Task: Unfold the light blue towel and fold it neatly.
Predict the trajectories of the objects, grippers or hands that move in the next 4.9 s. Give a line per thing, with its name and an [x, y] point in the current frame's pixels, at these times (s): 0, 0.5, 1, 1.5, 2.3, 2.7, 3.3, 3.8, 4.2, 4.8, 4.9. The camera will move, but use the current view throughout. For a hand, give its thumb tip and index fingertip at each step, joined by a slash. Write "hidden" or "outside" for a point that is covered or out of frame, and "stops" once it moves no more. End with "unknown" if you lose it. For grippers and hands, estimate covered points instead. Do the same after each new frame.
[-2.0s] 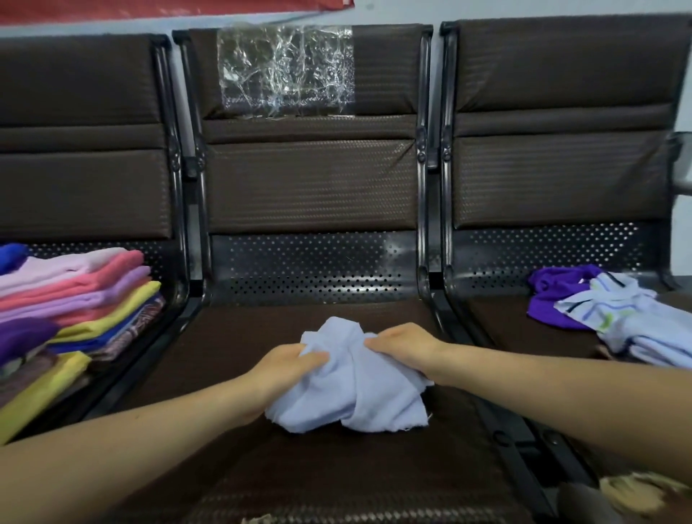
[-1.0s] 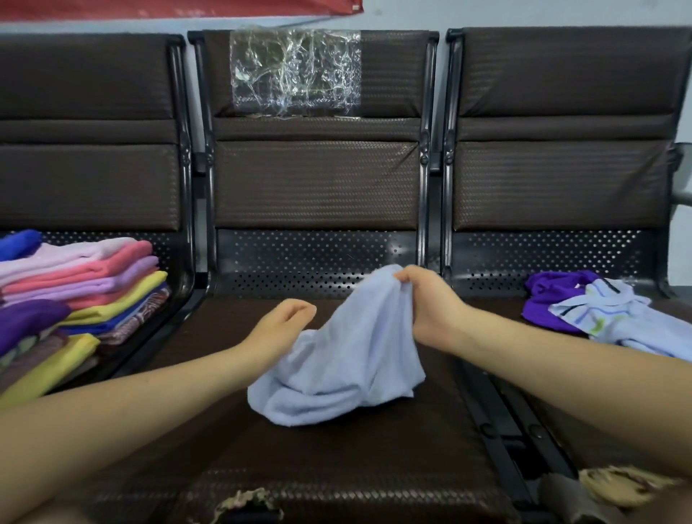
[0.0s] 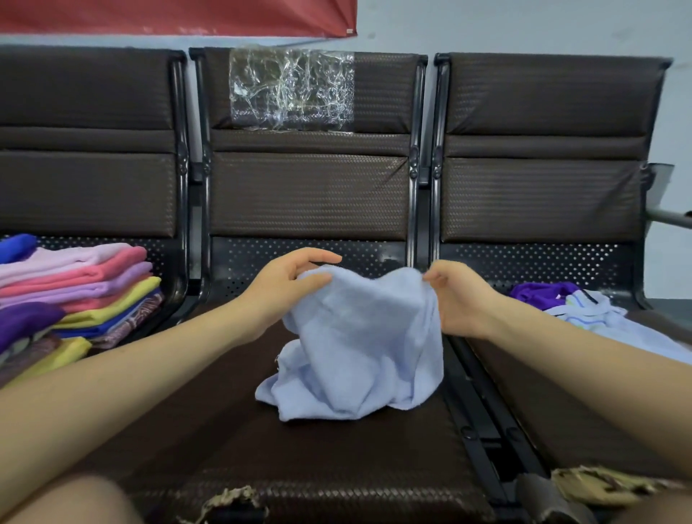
plain light blue towel: [359, 346] [348, 363] [339, 359] [326, 326] [320, 325] [320, 319] [311, 340] [294, 345] [283, 350] [297, 349] [312, 358]
left hand: [331, 272]/[343, 257] [340, 290]/[345, 293] [319, 291]/[333, 277] [284, 277]/[272, 288] [189, 227]/[200, 222] [244, 225]/[207, 209] [279, 378]/[268, 388] [188, 304]/[198, 314] [177, 339]/[190, 374] [213, 357]/[222, 380] [241, 364]/[248, 384]
right hand: [414, 281]/[397, 293] [361, 328]/[359, 327] [339, 306]/[339, 308] [423, 218]/[428, 226] [375, 229]/[365, 225] [375, 234]/[395, 212] [351, 378]/[352, 377] [398, 318]/[396, 328] [257, 393]/[260, 360] [343, 290]/[351, 308] [355, 308]/[368, 351]

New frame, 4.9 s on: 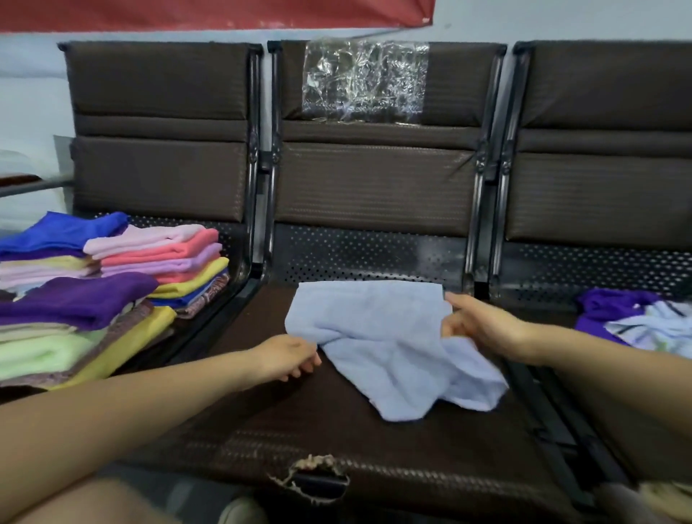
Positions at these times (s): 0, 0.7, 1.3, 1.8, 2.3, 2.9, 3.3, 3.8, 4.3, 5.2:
plain light blue towel: [389, 344] [400, 343] [400, 307] [362, 350] [373, 355] [354, 358] [368, 348] [388, 422] [399, 365] [386, 380]
left hand: [314, 343]/[320, 363] [383, 364]/[364, 373] [349, 225]/[342, 248] [296, 315]/[275, 326] [325, 345]/[328, 332] [266, 352]/[259, 358] [299, 325]/[300, 327] [311, 367]/[308, 372] [288, 278]/[291, 288] [287, 323]/[283, 322]
right hand: [437, 299]/[444, 342] [458, 381]/[477, 387] [473, 272]/[475, 288] [486, 298]/[479, 310] [337, 368]/[319, 326] [413, 343]/[448, 339] [422, 335]/[443, 344] [448, 395]/[457, 407] [443, 256]/[441, 268] [419, 314]/[423, 315]

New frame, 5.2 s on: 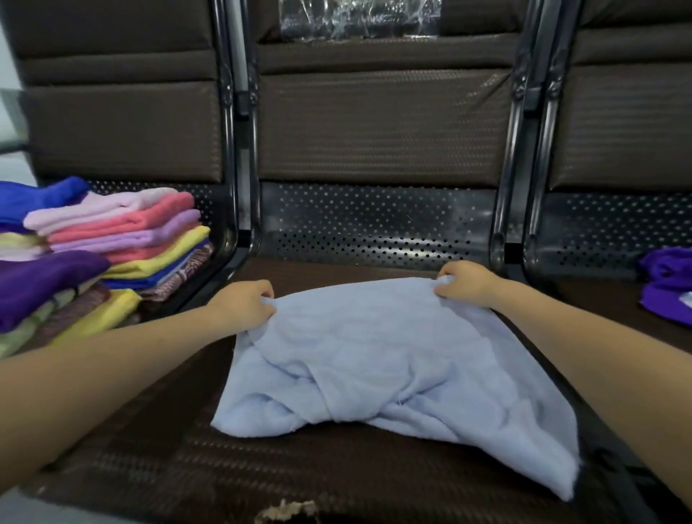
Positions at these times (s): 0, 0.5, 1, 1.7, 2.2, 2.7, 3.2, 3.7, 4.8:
plain light blue towel: [395, 367] [367, 248] [420, 174] [399, 359] [400, 343] [396, 339] [389, 338] [384, 348] [383, 322]
left hand: [273, 304]/[269, 302] [212, 173]/[206, 167] outside [282, 253]/[292, 256] [333, 248]/[335, 249] [284, 383]/[282, 372] [277, 381]/[273, 342] [246, 397]/[259, 356] [383, 353]/[370, 357]
right hand: [435, 287]/[440, 289] [500, 129]/[503, 135] outside [466, 244]/[482, 246] [459, 245]/[458, 245] [547, 373]/[543, 351] [526, 362]/[508, 322] [540, 405]/[521, 392] [426, 403]/[434, 382]

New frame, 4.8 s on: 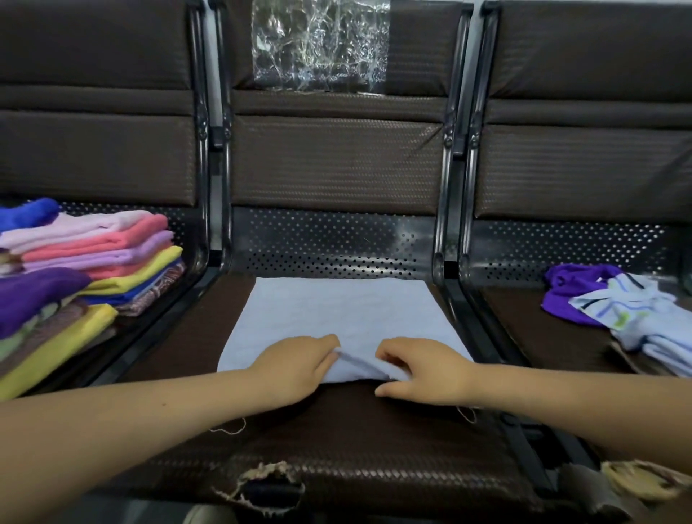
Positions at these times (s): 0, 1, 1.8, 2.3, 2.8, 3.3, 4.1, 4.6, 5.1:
plain light blue towel: [342, 326] [349, 395] [347, 369] [337, 354] [289, 358] [300, 357] [302, 362] [254, 323] [39, 291]
left hand: [341, 348]/[331, 353] [246, 379]/[229, 394] [243, 335]/[239, 294] [250, 361]/[239, 363] [249, 338]/[250, 350] [300, 325]/[281, 331] [264, 362]/[261, 369] [175, 309]/[189, 305] outside
right hand: [375, 386]/[382, 370] [450, 378]/[457, 391] [446, 340]/[467, 348] [418, 319]/[428, 324] [315, 310]/[302, 313] [336, 359]/[344, 369] [309, 377]/[331, 385] [218, 341]/[214, 339] outside

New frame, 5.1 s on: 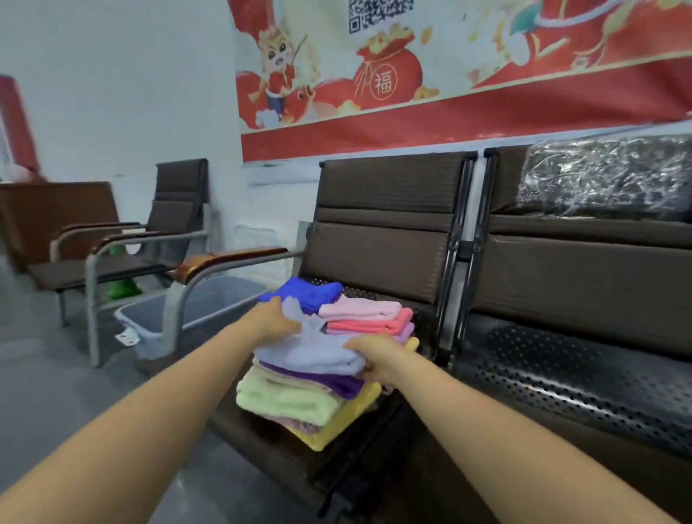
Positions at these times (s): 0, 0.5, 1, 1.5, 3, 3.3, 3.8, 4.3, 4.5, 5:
left hand: [305, 318]/[289, 309] [425, 330]/[410, 344] outside outside [580, 462]/[591, 469] outside [566, 448]/[527, 443] [572, 459]/[569, 470] [528, 456]/[519, 462] [532, 464]/[509, 444]
right hand: [342, 348]/[346, 346] [482, 395]/[483, 410] outside outside outside outside [672, 488]/outside outside outside outside

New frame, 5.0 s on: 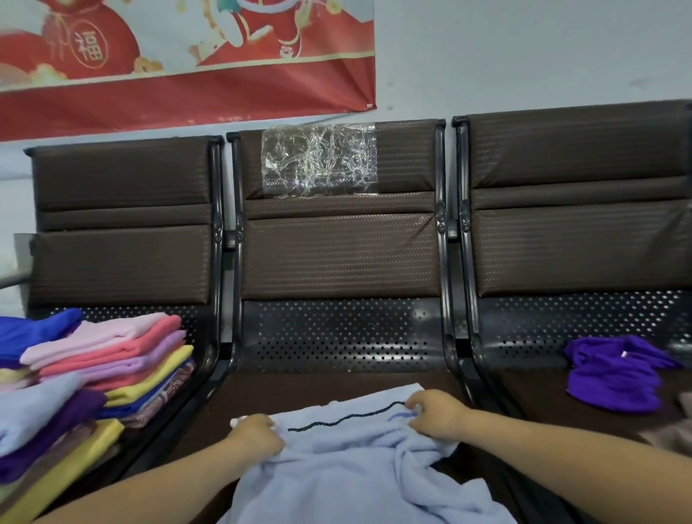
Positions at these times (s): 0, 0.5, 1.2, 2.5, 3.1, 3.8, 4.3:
light blue towel with stripes: [351, 462] [351, 426] [348, 446] [359, 423] [367, 429] [343, 426] [378, 461]
left hand: [276, 434]/[265, 421] [292, 342]/[284, 338] [279, 470]/[251, 493] [321, 509]/[313, 472] [300, 401]/[289, 417] [285, 394]/[268, 421] [317, 423]/[300, 455]
right hand: [404, 420]/[407, 416] [411, 363]/[417, 349] outside/[344, 499] [386, 416]/[388, 425] [401, 353]/[394, 354] [402, 392]/[410, 412] [418, 412]/[433, 431]

